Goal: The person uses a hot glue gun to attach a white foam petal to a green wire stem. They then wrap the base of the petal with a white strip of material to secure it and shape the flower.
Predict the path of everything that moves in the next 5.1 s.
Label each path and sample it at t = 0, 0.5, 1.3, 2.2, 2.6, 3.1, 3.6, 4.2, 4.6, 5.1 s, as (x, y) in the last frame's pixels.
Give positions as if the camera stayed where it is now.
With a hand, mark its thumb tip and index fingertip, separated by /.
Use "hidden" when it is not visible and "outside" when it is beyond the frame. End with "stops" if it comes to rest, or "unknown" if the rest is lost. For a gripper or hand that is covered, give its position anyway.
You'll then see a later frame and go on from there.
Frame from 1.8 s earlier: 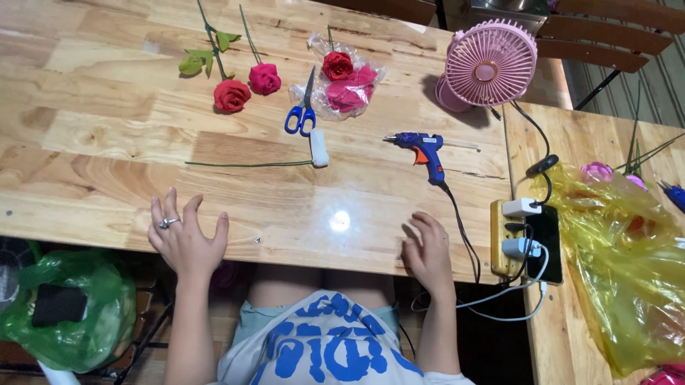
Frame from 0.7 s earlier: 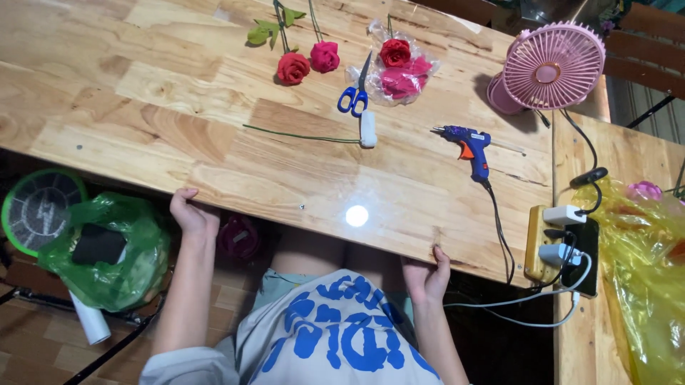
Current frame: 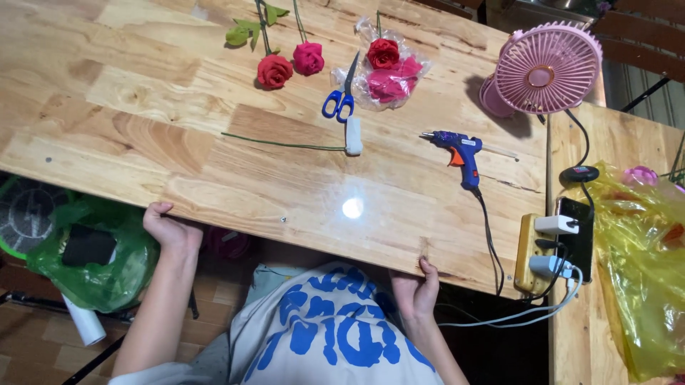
green wire stem with white foam bud and strip: (354, 145) (354, 145) (354, 145) (354, 145) (354, 145) (372, 140) (375, 138) (372, 133) (376, 135) (382, 129)
left hand: (169, 206)/(167, 181) (167, 209)/(167, 174) (277, 191)/(284, 198) (347, 118)/(345, 123) (345, 156)/(337, 146) (359, 143)/(356, 139) (370, 146)/(368, 133) (371, 142)/(372, 129) (374, 144)/(377, 132) (382, 146)/(380, 136)
right hand: (420, 260)/(420, 246) (418, 262)/(412, 243) (400, 239)/(389, 233) (375, 148)/(371, 145) (380, 149)/(374, 149) (371, 154)/(377, 133) (371, 150)/(377, 134) (404, 133)/(380, 133) (395, 137)/(378, 136) (385, 144)/(380, 135)

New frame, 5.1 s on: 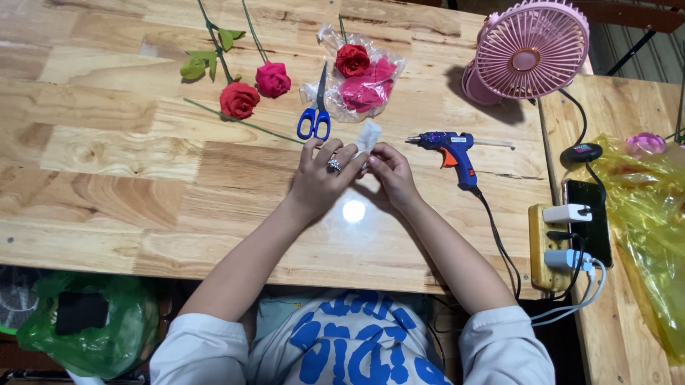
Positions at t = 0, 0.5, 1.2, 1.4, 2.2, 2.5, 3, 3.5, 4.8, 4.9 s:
green wire stem with white foam bud and strip: (364, 145) (372, 143) (350, 159) (333, 189) (278, 149) (272, 149) (256, 177) (280, 148) (297, 147) (349, 109)
left hand: (365, 167)/(361, 156) (357, 159)/(344, 138) (338, 164)/(338, 120) (325, 182)/(364, 160) (272, 122)/(304, 122) (265, 106)/(304, 105) (319, 141)/(316, 127) (327, 150)/(325, 141) (330, 154)/(325, 149) (329, 156)/(327, 146)
right hand: (370, 159)/(364, 149) (373, 152)/(372, 142) (399, 140)/(378, 137) (389, 151)/(398, 129) (391, 199)/(378, 197) (380, 186)/(371, 210) (373, 176)/(364, 208) (387, 159)/(375, 191) (414, 143)/(419, 174) (424, 139)/(427, 173)

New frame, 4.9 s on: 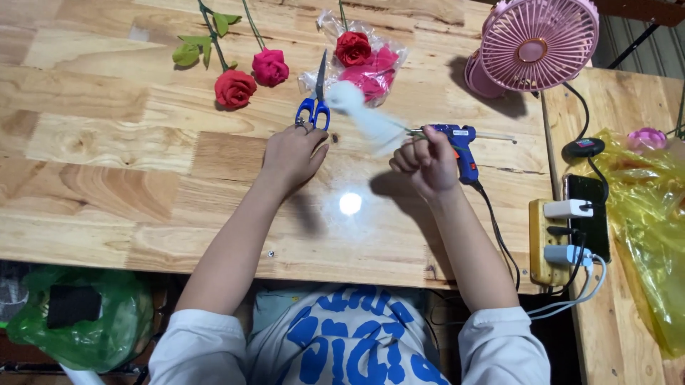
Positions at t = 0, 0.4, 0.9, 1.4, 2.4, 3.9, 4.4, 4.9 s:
green wire stem with white foam bud and strip: (347, 99) (289, 147) (286, 176) (278, 172) (343, 198) (366, 149) stops
left hand: (325, 148)/(323, 138) (324, 149)/(324, 135) (329, 150)/(327, 135) (326, 150)/(323, 137) (349, 169)/(358, 178) (360, 164)/(353, 148) (362, 164)/(360, 161) (364, 169)/(365, 157)
right hand: (423, 132)/(426, 167) (407, 131)/(409, 165) (403, 137)/(396, 162) (393, 137)/(393, 168) (440, 121)/(434, 155) (372, 159)/(367, 146) (374, 158)/(367, 158) (376, 156)/(371, 163)

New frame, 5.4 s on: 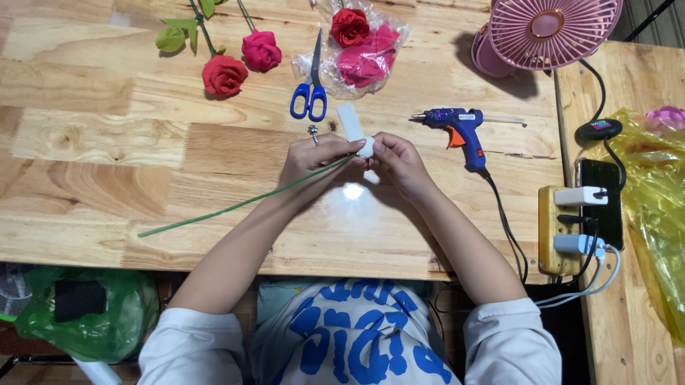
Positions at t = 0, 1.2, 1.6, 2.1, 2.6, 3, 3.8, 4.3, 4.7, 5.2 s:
green wire stem with white foam bud and strip: (363, 144) (370, 138) (373, 139) (380, 148) (387, 153) (385, 150) (386, 160) (384, 155) (373, 139) (371, 142)
left hand: (362, 155)/(369, 148) (362, 157)/(367, 144) (374, 173)/(377, 173) (382, 184)/(380, 189) (382, 191)/(381, 195) (380, 189)/(386, 194) (380, 198)/(383, 204) (379, 194)/(382, 199) (370, 177)/(372, 185) (368, 177)/(372, 188)
right hand: (375, 144)/(370, 154) (383, 141)/(369, 138) (390, 136)/(376, 128) (384, 158)/(359, 148) (401, 163)/(377, 160) (424, 156)/(363, 147) (426, 169)/(366, 144) (398, 147)/(384, 140) (383, 147)/(383, 127) (374, 156)/(379, 128)

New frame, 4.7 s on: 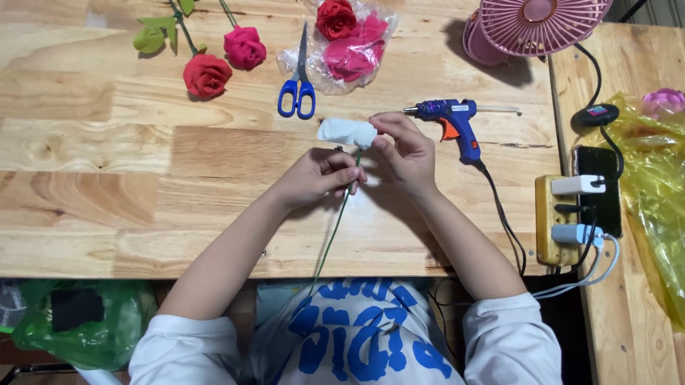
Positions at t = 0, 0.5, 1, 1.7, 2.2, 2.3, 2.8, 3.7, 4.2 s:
green wire stem with white foam bud and strip: (362, 135) (360, 137) (361, 132) (365, 144) (358, 136) (353, 135) (341, 137) (354, 217) (356, 223)
blue hot glue gun: (453, 117) (453, 117) (453, 117) (453, 117) (453, 117) (453, 117) (450, 113) (445, 245) (425, 246)
left hand: (361, 173)/(363, 182) (358, 173)/(363, 185) (357, 170)/(363, 183) (362, 181)/(364, 192) (330, 141)/(341, 144) (337, 147)/(339, 133) (334, 133)/(336, 121) (351, 221)/(355, 203) (355, 230)/(348, 220)
right hand: (372, 142)/(372, 121) (363, 152)/(368, 122) (375, 145)/(369, 116) (370, 162)/(373, 128) (360, 148)/(363, 128) (352, 148)/(357, 128) (454, 123)/(478, 127) (422, 259)/(421, 252) (408, 258)/(411, 243)

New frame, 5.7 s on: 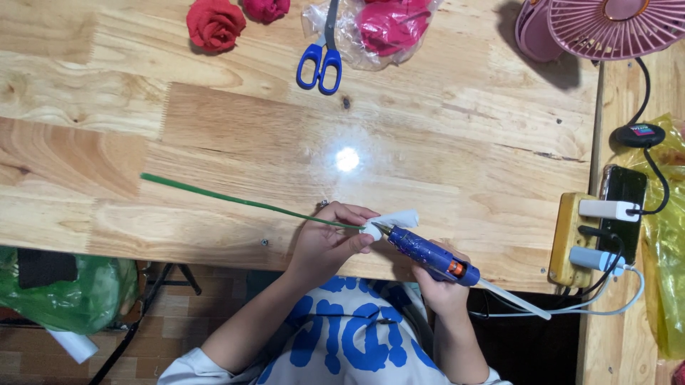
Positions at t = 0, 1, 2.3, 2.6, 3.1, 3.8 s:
blue hot glue gun: (431, 257) (432, 255) (432, 254) (444, 252) (441, 246) (434, 254)
right hand: (409, 259)/(417, 251) (408, 252)/(415, 253) (405, 260)/(410, 259) (419, 271)/(435, 240) (422, 278)/(439, 242) (419, 290)/(443, 237)

